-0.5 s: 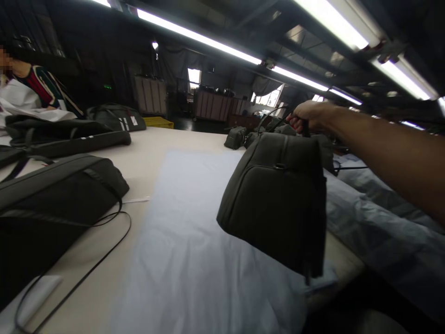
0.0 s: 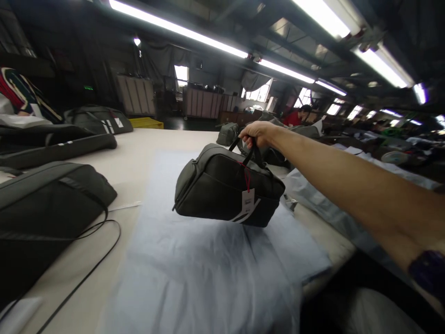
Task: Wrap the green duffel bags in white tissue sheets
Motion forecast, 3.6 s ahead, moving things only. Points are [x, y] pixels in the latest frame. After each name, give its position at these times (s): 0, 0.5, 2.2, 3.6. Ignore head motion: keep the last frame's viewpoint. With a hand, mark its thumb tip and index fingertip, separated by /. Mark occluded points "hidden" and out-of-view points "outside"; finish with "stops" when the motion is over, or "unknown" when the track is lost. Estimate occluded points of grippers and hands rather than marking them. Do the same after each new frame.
green duffel bag: [228, 187] [210, 210] [210, 213] [201, 225]
right hand: [239, 137]/[242, 133] [203, 163]/[205, 163] [262, 191]/[255, 193] [258, 195]/[256, 190]

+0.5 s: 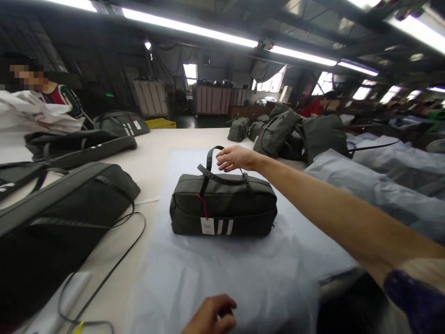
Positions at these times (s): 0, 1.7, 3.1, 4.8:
green duffel bag: [223, 205] [224, 208] [215, 220] [215, 220]
white tissue sheet: [226, 264] [226, 264] [226, 264] [218, 199]
left hand: [233, 321]/[234, 312] [165, 206]/[170, 202] [167, 209]/[161, 198] unknown
right hand: [215, 160]/[217, 160] [275, 187]/[268, 189] [271, 191]/[269, 186] [230, 167]/[229, 164]

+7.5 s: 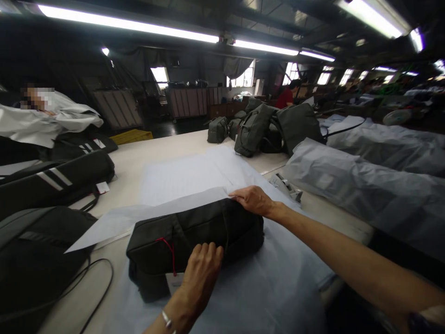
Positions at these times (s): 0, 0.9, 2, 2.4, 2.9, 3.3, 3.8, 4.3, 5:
green duffel bag: [195, 246] [202, 276] [206, 279] stops
white tissue sheet: [177, 206] [189, 224] [193, 245] [212, 230] [228, 229] [215, 231] [219, 233] [220, 234] [254, 227]
left hand: [211, 260]/[219, 253] [211, 264]/[224, 244] [173, 272]/[181, 257] [227, 261]/[234, 230] [229, 263]/[236, 235] [246, 225]/[250, 211] [256, 264]/[265, 240] [257, 264]/[266, 234] [257, 260]/[263, 231]
right hand: [233, 198]/[228, 197] [261, 238]/[252, 237] [219, 265]/[211, 234] [264, 212]/[262, 203] [258, 226]/[260, 207] [262, 228]/[252, 222] [291, 235]/[293, 228] [282, 202]/[284, 200] [344, 265]/[336, 266]

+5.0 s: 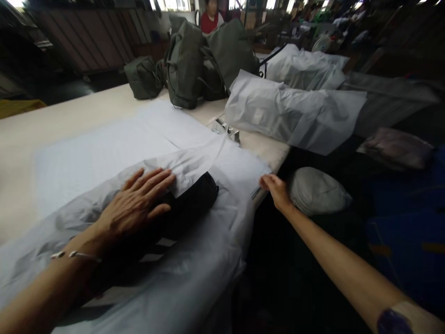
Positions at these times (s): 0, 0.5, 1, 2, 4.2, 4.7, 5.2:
white tissue sheet: [160, 176] [187, 240] [215, 308] outside [109, 239] [42, 258] [85, 207]

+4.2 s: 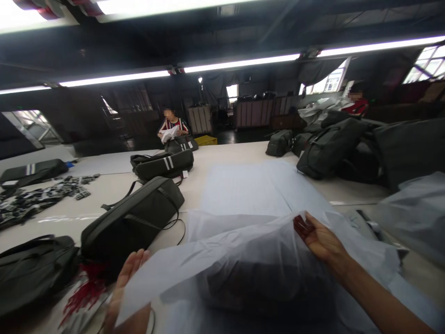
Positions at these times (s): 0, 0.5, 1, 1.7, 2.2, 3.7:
white tissue sheet: [247, 255] [235, 241] [252, 227] [305, 241] [318, 245] [277, 240]
right hand: [302, 216]/[305, 215] [302, 211]/[304, 210] [297, 206]/[299, 211] [383, 269]/[370, 256] [402, 262]/[386, 269] [355, 220]/[353, 217]

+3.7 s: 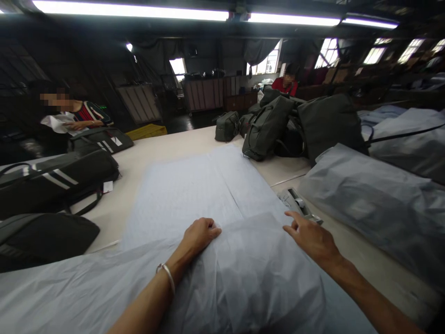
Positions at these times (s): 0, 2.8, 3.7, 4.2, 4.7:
white tissue sheet: [202, 283] [192, 289] [183, 295] [178, 299] [149, 301]
left hand: [217, 230]/[213, 236] [224, 273]/[221, 244] unknown
right hand: [285, 221]/[283, 216] [288, 204]/[294, 212] [221, 248]/[217, 242] [205, 227]/[194, 231] [210, 239]/[203, 234]

